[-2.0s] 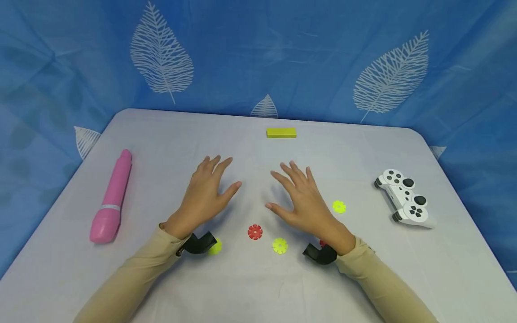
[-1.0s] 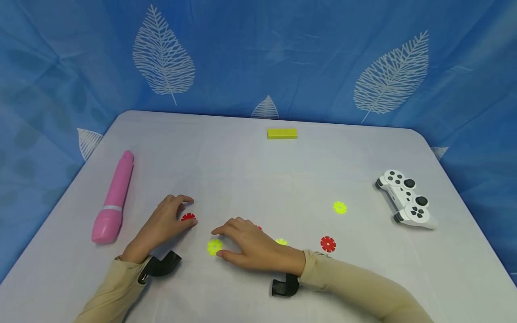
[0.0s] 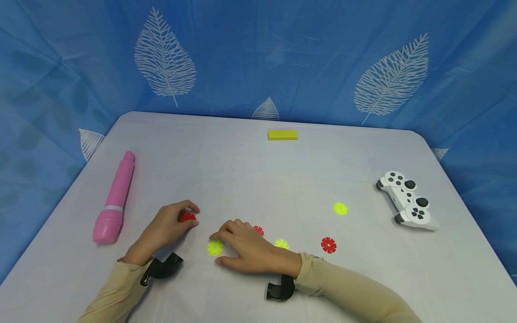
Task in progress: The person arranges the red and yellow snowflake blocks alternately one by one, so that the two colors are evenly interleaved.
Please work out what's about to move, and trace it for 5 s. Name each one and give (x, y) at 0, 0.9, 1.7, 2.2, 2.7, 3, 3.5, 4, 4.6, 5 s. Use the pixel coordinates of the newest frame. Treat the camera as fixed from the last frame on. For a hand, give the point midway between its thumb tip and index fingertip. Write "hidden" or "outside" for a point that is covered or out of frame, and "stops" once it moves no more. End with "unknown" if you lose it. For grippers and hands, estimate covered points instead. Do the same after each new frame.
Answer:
red snowflake block: (188, 217) (190, 218) (205, 214) (226, 187) (232, 178) stops
left hand: (198, 219) (198, 220) (212, 216) (232, 189) (237, 178) stops

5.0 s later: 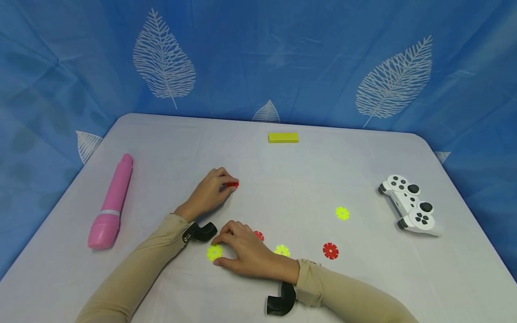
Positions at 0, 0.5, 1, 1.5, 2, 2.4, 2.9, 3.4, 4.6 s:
yellow snowflake block: (215, 253) (214, 254) (215, 256) (215, 250) (223, 243) (240, 207) (248, 175) (245, 180) (246, 182)
right hand: (214, 255) (214, 256) (212, 262) (213, 262) (217, 249) (236, 209) (246, 176) (244, 179) (244, 182)

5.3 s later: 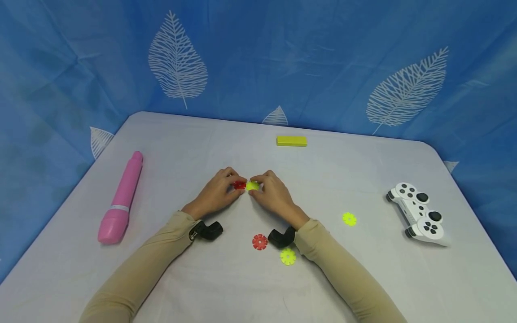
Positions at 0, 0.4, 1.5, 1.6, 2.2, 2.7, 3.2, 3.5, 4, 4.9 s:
left hand: (246, 186) (251, 189) (256, 192) stops
right hand: (252, 187) (258, 196) (259, 244) (258, 246) (258, 244) (260, 248) (258, 249) (253, 252) (251, 257) (263, 240)

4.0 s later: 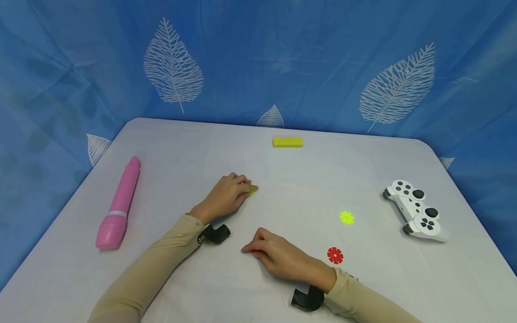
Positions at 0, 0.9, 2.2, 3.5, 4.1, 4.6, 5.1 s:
red snowflake block: (257, 241) (263, 235) (271, 193) (263, 189) stops
left hand: (254, 191) (255, 192) (255, 193) (254, 191) (254, 192) (257, 191) (270, 190)
right hand: (249, 255) (260, 237) (272, 192) (262, 186) (273, 185) (283, 206) (285, 242)

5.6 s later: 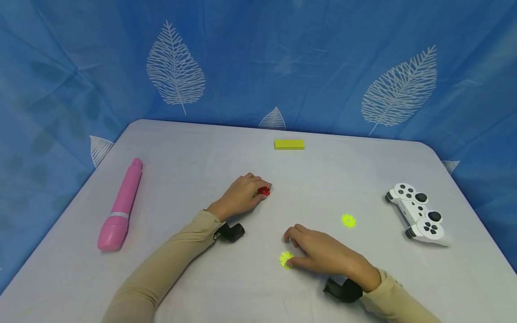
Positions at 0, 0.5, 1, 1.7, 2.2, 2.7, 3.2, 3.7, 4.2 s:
yellow snowflake block: (287, 259) (286, 260) (286, 260) (286, 259) (284, 264) (285, 261) (287, 259) (290, 240) (297, 210)
right hand: (287, 255) (287, 258) (284, 262) (282, 265) (278, 273) (279, 272) (286, 261) (286, 245) (293, 212)

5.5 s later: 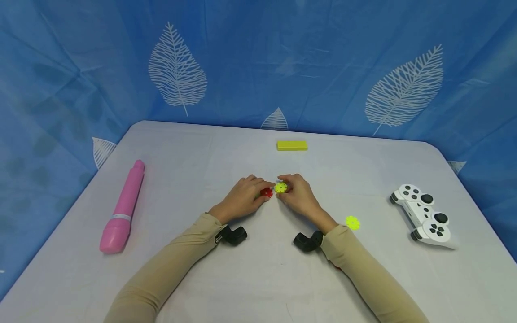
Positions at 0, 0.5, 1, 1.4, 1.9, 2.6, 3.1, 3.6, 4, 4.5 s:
left hand: (273, 193) (273, 191) (273, 192) (273, 191) (278, 194) (283, 198) stops
right hand: (280, 187) (279, 189) (279, 191) (280, 191) (292, 201) (320, 232) (325, 252) (337, 256) (338, 259) (338, 264)

